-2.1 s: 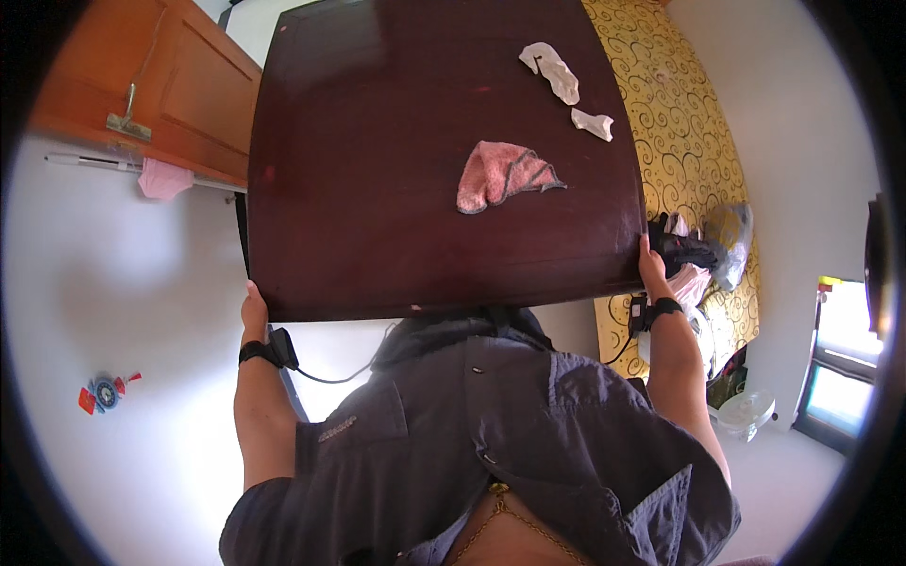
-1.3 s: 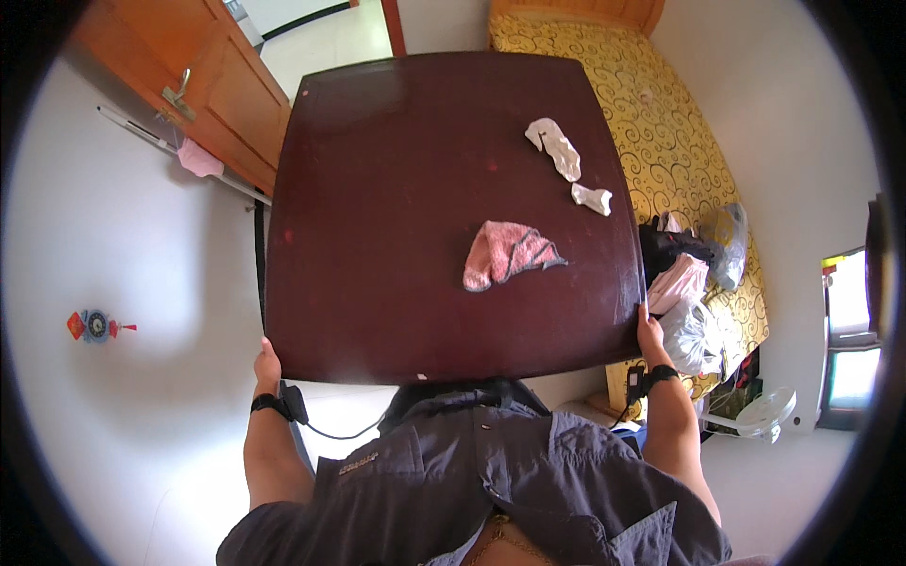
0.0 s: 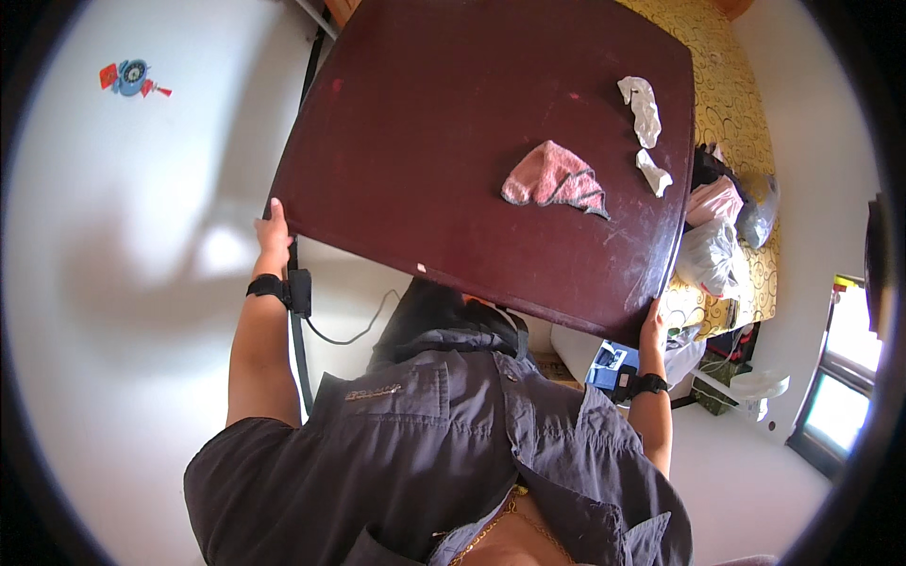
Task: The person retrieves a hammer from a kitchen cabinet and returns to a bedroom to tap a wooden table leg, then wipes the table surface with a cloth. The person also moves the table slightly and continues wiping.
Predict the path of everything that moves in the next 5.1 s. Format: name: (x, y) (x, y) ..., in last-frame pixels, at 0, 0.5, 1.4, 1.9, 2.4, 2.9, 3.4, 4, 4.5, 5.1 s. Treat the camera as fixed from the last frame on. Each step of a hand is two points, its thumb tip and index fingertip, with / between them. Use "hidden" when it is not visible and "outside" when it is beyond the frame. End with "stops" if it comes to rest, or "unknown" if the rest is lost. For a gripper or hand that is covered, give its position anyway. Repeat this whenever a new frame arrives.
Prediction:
dark red wooden table: (495, 141) (465, 139) (473, 165) (493, 198) (512, 208) (502, 207) (531, 223) (504, 162) (494, 146) (493, 154)
crumpled white tissues: (646, 127) (646, 127) (646, 127) (646, 127) (646, 127) (646, 127) (622, 108) (648, 259) (627, 280) (603, 303)
left hand: (273, 196)/(266, 216) (273, 213)/(289, 220) (236, 181)/(252, 184) (449, 347)/(463, 348) (407, 310)/(411, 295) (380, 274)/(377, 268) (432, 351)/(435, 344) (505, 333)/(483, 325) (503, 335)/(478, 322) (478, 331)/(461, 321)
right hand: (658, 296)/(647, 308) (657, 300)/(643, 308) (584, 360)/(573, 364) (598, 383)/(591, 386) (555, 368)/(546, 374) (610, 292)/(626, 284) (611, 162)/(618, 148) (639, 285)/(639, 280) (614, 293)/(613, 305) (593, 318)/(596, 332)

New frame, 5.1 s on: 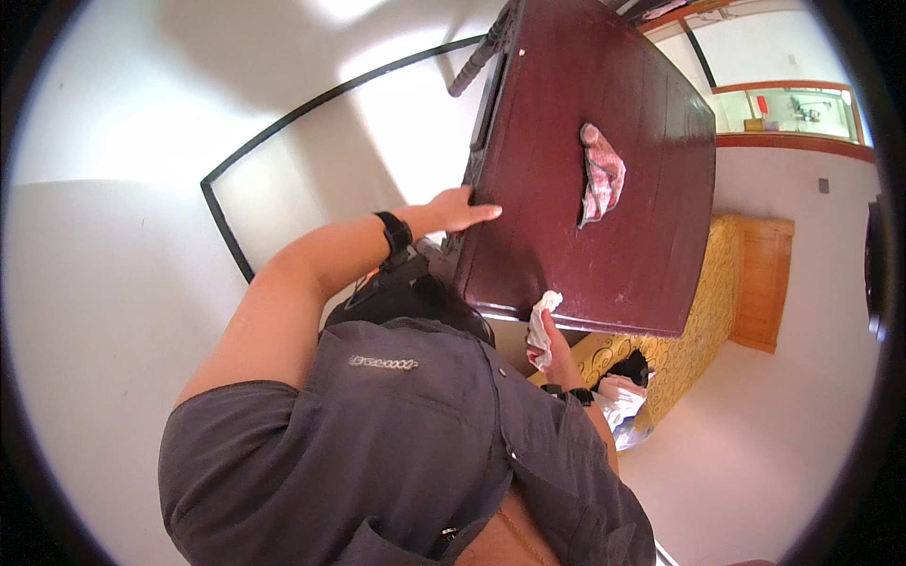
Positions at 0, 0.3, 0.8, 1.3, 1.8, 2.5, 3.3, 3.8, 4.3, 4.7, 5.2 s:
dark red wooden table: (595, 177) (591, 203) (547, 143) stops
crumpled white tissues: (542, 325) (540, 319) (528, 328) (556, 328) (598, 332) (655, 351) (705, 298) (722, 265) (732, 226) (732, 193) (727, 156)
left hand: (499, 212)/(474, 207) (512, 201)/(478, 196) (436, 213)/(429, 217) (296, 145)/(300, 157) (526, 115)/(516, 121) (665, 257)/(649, 253) (635, 294)/(621, 290) (697, 265)/(685, 263) (690, 176)/(681, 174) (681, 145)/(672, 139) (680, 143)/(670, 139)
right hand: (547, 311)/(534, 326) (547, 298)/(535, 314) (540, 310)/(523, 323) (571, 320)/(552, 320) (589, 335)/(578, 338) (652, 339)/(644, 340) (692, 280)/(692, 279) (712, 238)/(709, 249) (725, 203)/(724, 213) (722, 169)/(721, 177) (713, 139)/(713, 147)

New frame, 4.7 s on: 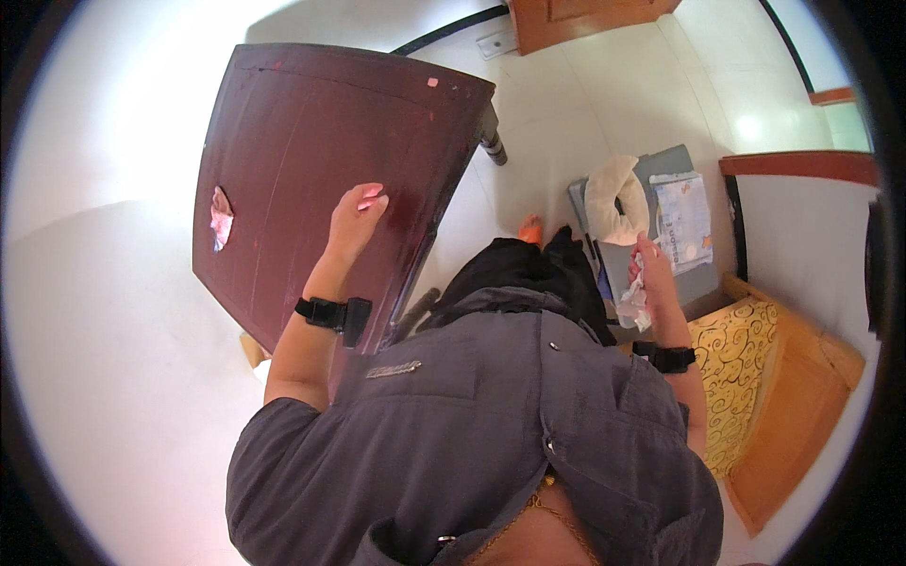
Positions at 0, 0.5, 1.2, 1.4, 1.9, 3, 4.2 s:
crumpled white tissues: (636, 300) (616, 213) outside (613, 7) (641, 91) (712, 19) hidden
left hand: (382, 199)/(377, 188) (364, 199)/(359, 193) (341, 178)/(344, 172) (354, 146)/(357, 143) (457, 26)/(460, 32) outside unknown
right hand: (642, 233)/(636, 253) (603, 159)/(603, 180) outside outside (638, 60)/(638, 70) (722, 9)/(714, 9) unknown

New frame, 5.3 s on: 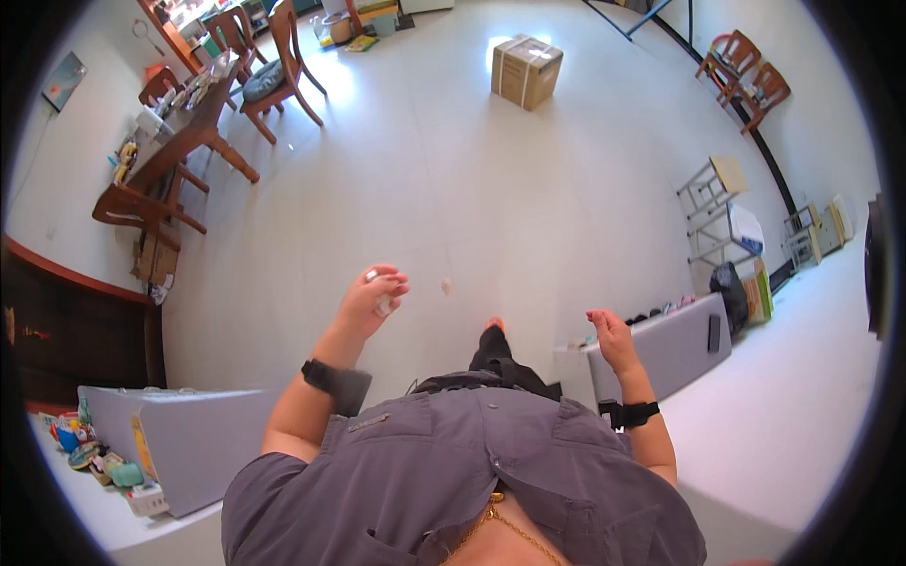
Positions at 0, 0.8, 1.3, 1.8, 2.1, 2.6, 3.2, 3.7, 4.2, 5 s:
crumpled white tissues: (379, 293) (354, 68) (353, 19) outside outside hidden hidden hidden hidden hidden
left hand: (394, 275)/(393, 267) (349, 51)/(355, 55) (353, 11)/(358, 15) outside outside outside outside outside (235, 15)/(238, 13) (236, 19)/(235, 24)
right hand: (595, 311)/(590, 313) (466, 83)/(469, 88) (402, 15)/(404, 21) outside outside outside outside outside (259, 2)/(260, 4) (235, 30)/(233, 33)

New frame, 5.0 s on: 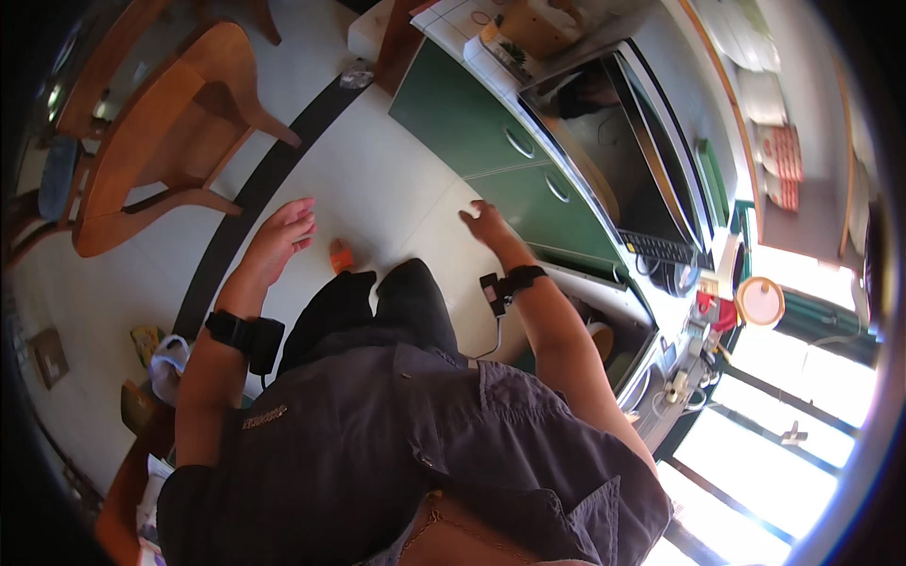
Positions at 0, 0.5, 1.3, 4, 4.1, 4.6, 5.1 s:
green cabinet door: (460, 116) (450, 117) (372, 108) (351, 124) stops
white plastic jug: hidden hidden (472, 120) (504, 121) stops
left hand: (310, 219)/(313, 202) (383, 213)/(379, 214) (329, 163)/(326, 146) (305, 150)/(298, 129) (298, 161)/(289, 139) stops
right hand: (459, 213)/(473, 203) (483, 174)/(503, 160) (410, 248)/(413, 239) (491, 130)/(491, 126) (487, 130)/(487, 127) (429, 118)/(436, 105) (416, 100)/(424, 95)

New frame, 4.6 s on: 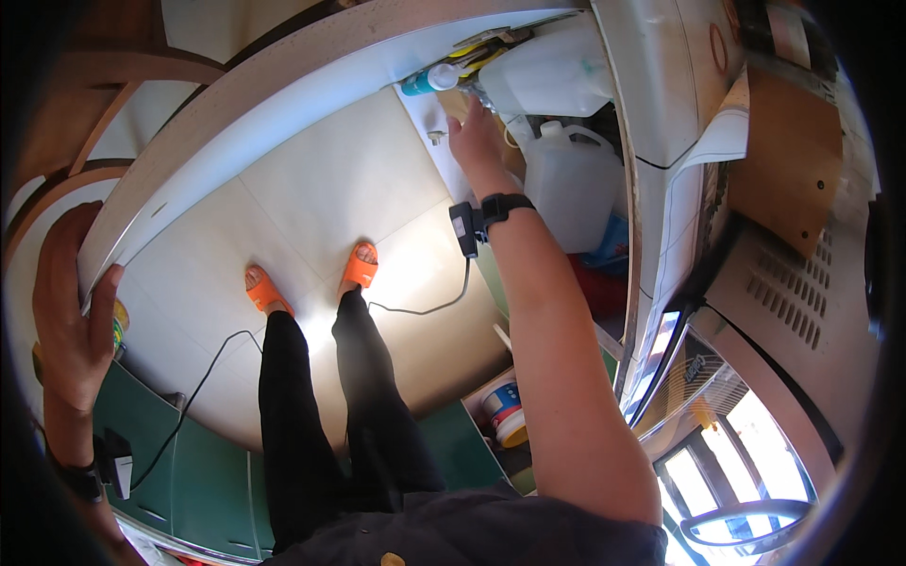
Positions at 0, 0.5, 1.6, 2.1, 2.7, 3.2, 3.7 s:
green cabinet door: (297, 92) (297, 96) (213, 127) (212, 128) (221, 116) (212, 116) (202, 119)
teal and white caulk tube: (432, 81) (432, 80) (436, 124) (439, 97) (430, 79) stops
left hand: (104, 270)/(90, 216) (104, 278)/(91, 220) (67, 326)/(61, 278) (78, 320)/(69, 280) (72, 312)/(60, 285) (73, 320)/(67, 282) (68, 317)/(63, 271)
right hand: (452, 122)/(473, 103) (443, 81)/(461, 76) (467, 177)/(485, 168) (471, 97)/(465, 102) (440, 96)/(469, 85) (517, 156)/(548, 131) (539, 148)/(566, 132)

